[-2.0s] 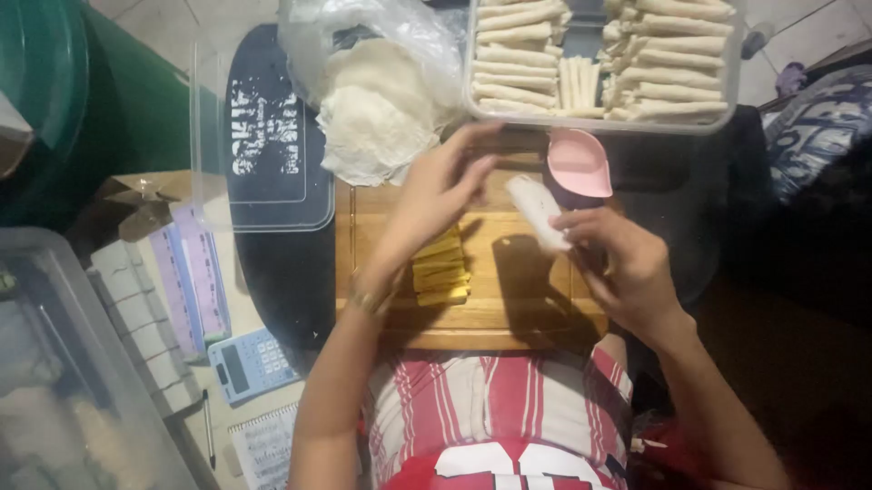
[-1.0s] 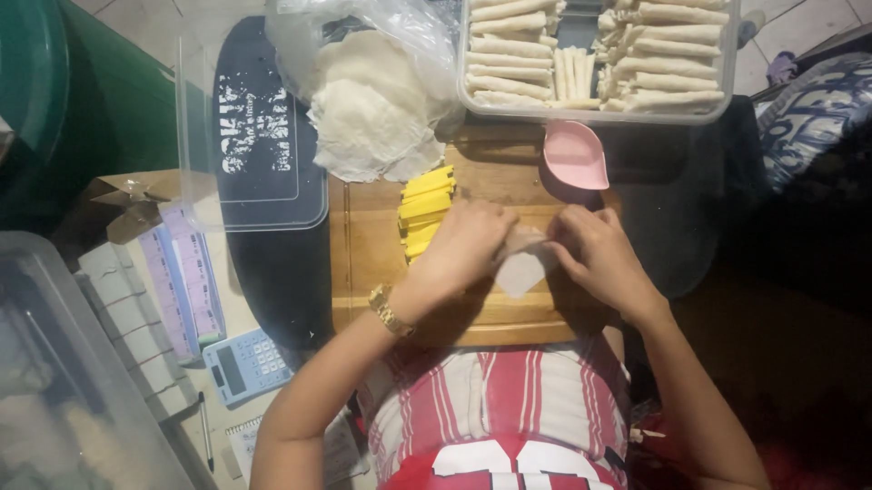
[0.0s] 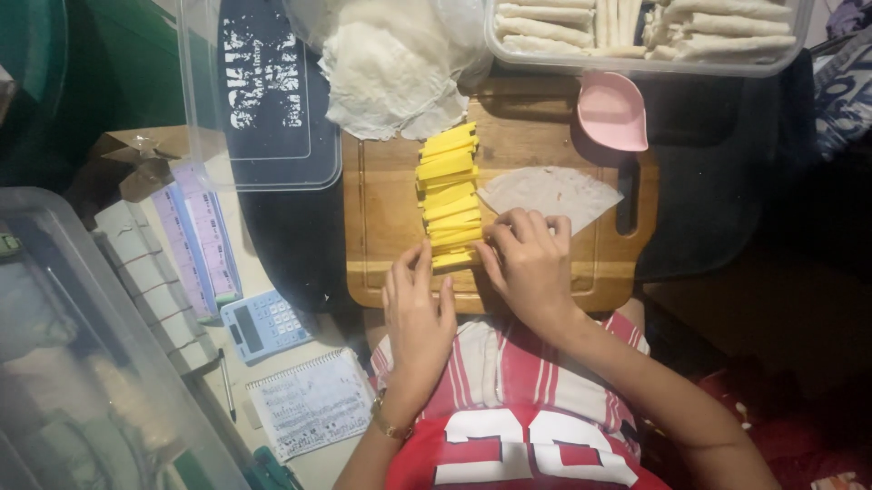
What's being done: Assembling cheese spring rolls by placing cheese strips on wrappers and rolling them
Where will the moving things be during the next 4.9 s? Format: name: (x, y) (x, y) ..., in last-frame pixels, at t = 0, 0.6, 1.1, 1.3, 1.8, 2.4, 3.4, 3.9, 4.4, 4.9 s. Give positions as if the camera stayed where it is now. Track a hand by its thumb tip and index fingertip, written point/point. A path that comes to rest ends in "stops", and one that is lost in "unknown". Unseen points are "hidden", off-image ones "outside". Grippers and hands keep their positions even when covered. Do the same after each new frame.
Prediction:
yellow cheese strip: (454, 259) (456, 249) (533, 224) (543, 226) (543, 226) hidden hidden hidden hidden hidden
left hand: (449, 281)/(429, 242) (457, 261)/(443, 256) (484, 261)/(463, 229) (479, 256)/(478, 239) (523, 264)/(537, 232) (533, 232)/(548, 211) (536, 231)/(542, 226) (548, 246)/(546, 236) (546, 249)/(552, 223) (548, 244)/(553, 223)
right hand: (477, 244)/(488, 240) (474, 244)/(481, 245) (546, 229)/(551, 226) (557, 232)/(563, 227) (541, 250)/(546, 247) (549, 232)/(550, 219) (549, 242)/(557, 233) (607, 210)/(629, 198) (597, 197)/(620, 203) (563, 224)/(570, 196)

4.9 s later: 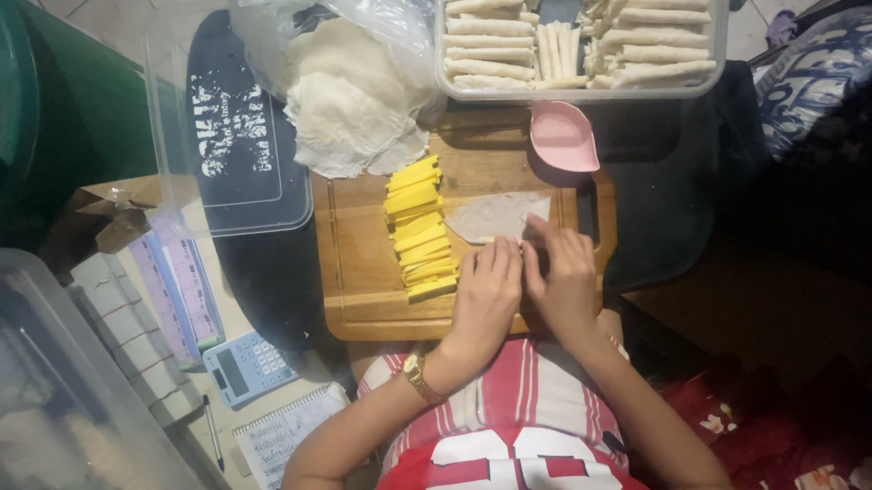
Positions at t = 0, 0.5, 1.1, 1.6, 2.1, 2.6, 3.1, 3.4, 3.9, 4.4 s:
left hand: (512, 266)/(515, 244) (484, 237)/(485, 239) (512, 260)/(523, 226) (500, 245)/(502, 231) (493, 245)/(492, 240) (493, 248)/(496, 238) (495, 237)/(500, 232) (514, 260)/(518, 230) (515, 249)/(518, 215) (523, 254)/(519, 231)
right hand: (525, 245)/(528, 219) (515, 269)/(506, 241) (515, 269)/(512, 251) (521, 258)/(508, 240) (523, 246)/(508, 240) (521, 241)/(519, 237) (525, 234)/(527, 233) (527, 241)/(527, 221) (567, 180)/(553, 153) (529, 242)/(519, 193)

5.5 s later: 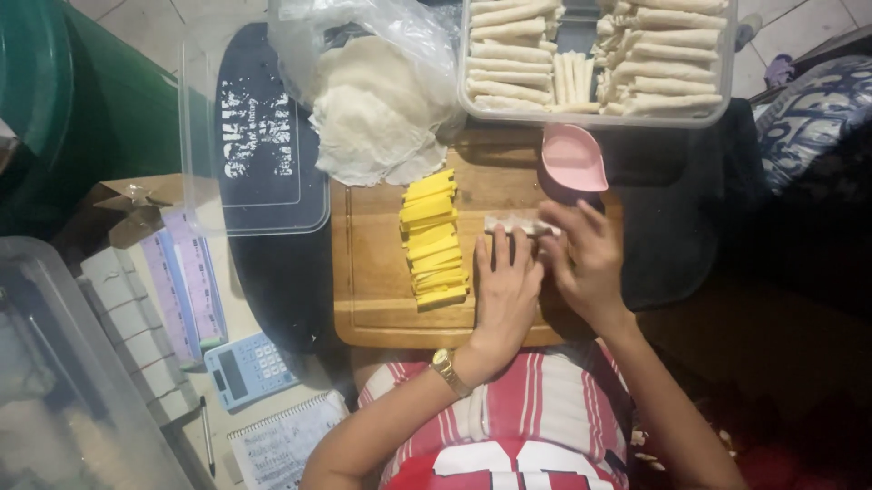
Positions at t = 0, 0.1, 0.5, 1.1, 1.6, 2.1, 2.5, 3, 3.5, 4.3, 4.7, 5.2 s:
thin white spring roll wrapper: (522, 227) (523, 223) (529, 212) hidden hidden hidden hidden (569, 44) (545, 31) hidden hidden hidden
thin white spring roll wrapper: hidden hidden hidden hidden hidden hidden hidden hidden (365, 131) (428, 135) (543, 247) (521, 234)
pile of white spring roll wrappers: (376, 118) (376, 118) (376, 118) (376, 118) (376, 118) (376, 118) (376, 118) (376, 118) (376, 118) (368, 107) (395, 120) (387, 109)
left hand: (535, 275)/(535, 248) (542, 265)/(548, 230) (527, 247)/(530, 197) (383, 170)/(370, 131) (334, 145)/(327, 124) (351, 126)/(344, 137) (345, 141)/(341, 141) (349, 146)/(345, 141) (355, 142)/(356, 138) (382, 142)/(385, 130) (392, 118)/(376, 95) (409, 157)/(393, 118)
right hand: (542, 238)/(545, 209) (579, 228)/(584, 203) (539, 241)/(535, 216) (564, 145)/(567, 133) (568, 91)/(578, 55) (579, 40)/(585, 23) (589, 53)/(569, 41) (570, 30)/(556, 10) (534, 27)/(537, 23) (484, 92)/(472, 75) (553, 202)/(566, 210) (502, 313)/(496, 293)

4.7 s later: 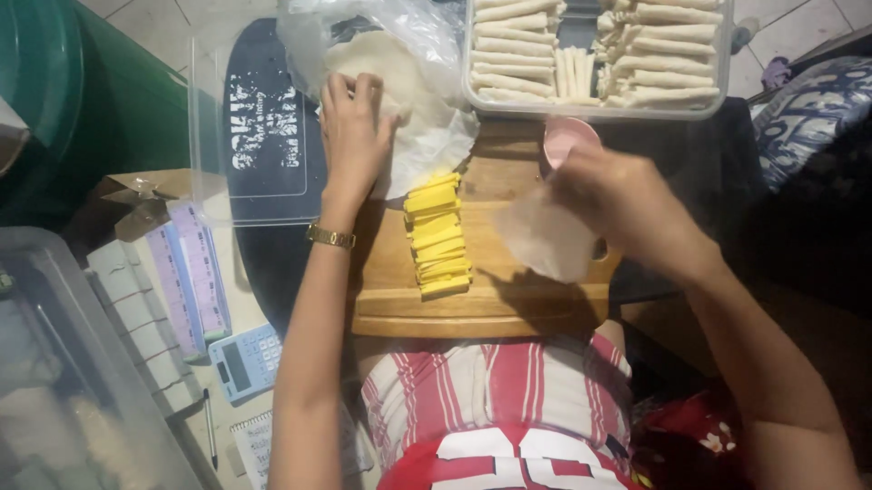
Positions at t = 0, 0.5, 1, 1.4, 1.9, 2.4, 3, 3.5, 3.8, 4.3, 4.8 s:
thin white spring roll wrapper: (545, 234) (523, 224) (517, 223) (520, 221) stops
yellow cheese strip: hidden hidden hidden hidden hidden (438, 251) (435, 250) (455, 259) (511, 246) (511, 254) (502, 254)
left hand: (395, 112)/(379, 90) (412, 151)/(397, 112) (511, 268)/(511, 270) (523, 338)/(519, 318) (419, 279)/(408, 248) (419, 267)/(412, 244) (425, 255)/(406, 243) (446, 258)/(430, 248) (432, 242)/(425, 239) (418, 241)/(411, 241) (524, 306)/(526, 297)
right hand: (554, 192)/(568, 200) (504, 304)/(498, 284) (564, 235)/(572, 233) (578, 231)/(580, 224) (463, 257)/(460, 234) (456, 250)/(457, 231) (446, 258)/(452, 224) (465, 258)/(468, 249) (517, 251)/(521, 246) (513, 271)/(518, 263) (516, 257)/(516, 255)

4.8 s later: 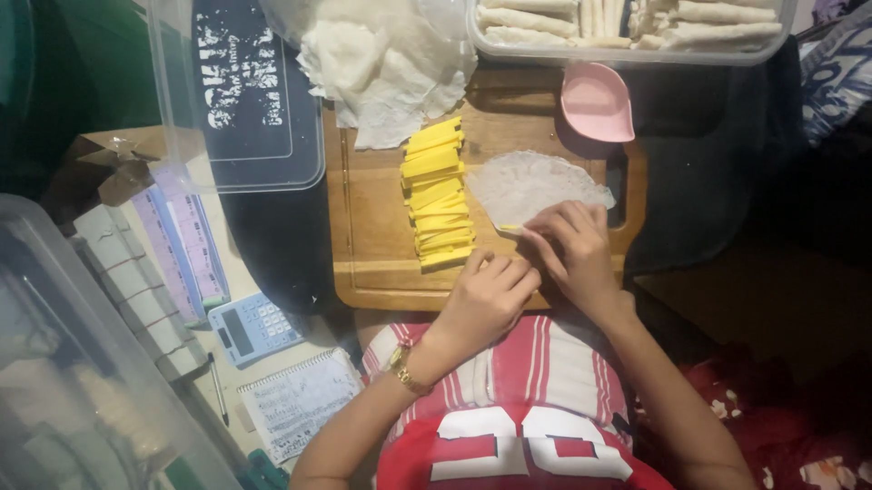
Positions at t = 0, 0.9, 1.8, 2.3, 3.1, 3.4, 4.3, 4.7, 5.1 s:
thin white spring roll wrapper: (537, 191) (539, 188) (542, 191) (536, 190) (544, 194) (551, 195) (556, 197) (551, 196) (558, 196)
left hand: (533, 287)/(536, 276) (531, 236)/(534, 233) (531, 235)/(538, 230) (543, 235)/(552, 225) (502, 175)/(510, 174) (511, 165)/(509, 166) (529, 188)/(545, 158) (524, 181)/(527, 169) (522, 198)/(533, 176)
right hand: (526, 232)/(527, 230) (538, 246)/(538, 214) (586, 210)/(616, 198) (586, 193)/(604, 188) (514, 258)/(517, 226) stops

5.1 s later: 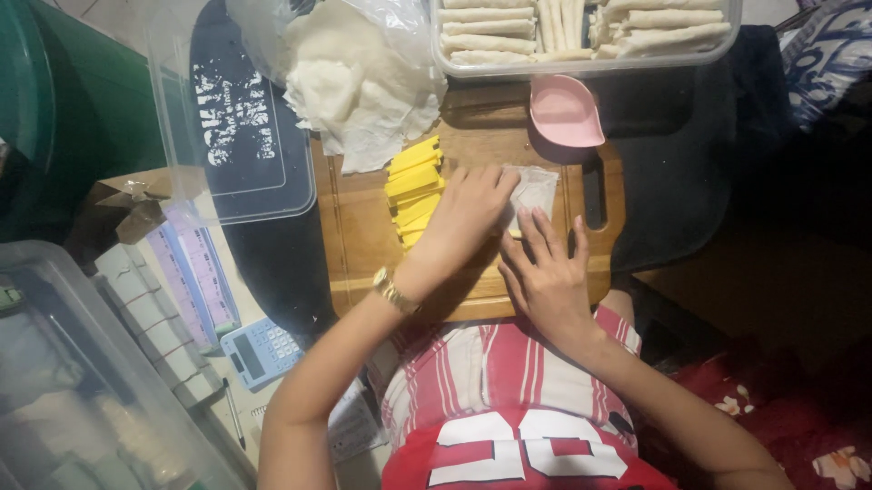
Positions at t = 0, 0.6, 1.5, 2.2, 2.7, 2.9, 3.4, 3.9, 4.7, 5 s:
thin white spring roll wrapper: (529, 200) (516, 201) (516, 197) (517, 195) (516, 194) (517, 195) (517, 193) (517, 190) stops
left hand: (502, 205)/(509, 184) (492, 235)/(494, 224) (497, 232)/(498, 228) (497, 227)/(496, 229) (498, 229)/(501, 228) (497, 230)/(498, 228) (503, 229)/(506, 222) (511, 231)/(514, 221) (519, 238)/(529, 209) (521, 239)/(529, 208)
right hand: (498, 264)/(500, 236) (527, 258)/(511, 217) (519, 233)/(518, 231) (520, 224)/(528, 226) (528, 230)/(523, 224) (531, 230)/(525, 220) (530, 223)/(529, 225) (528, 232)/(526, 224) (579, 173)/(572, 153) (554, 165)/(551, 130)

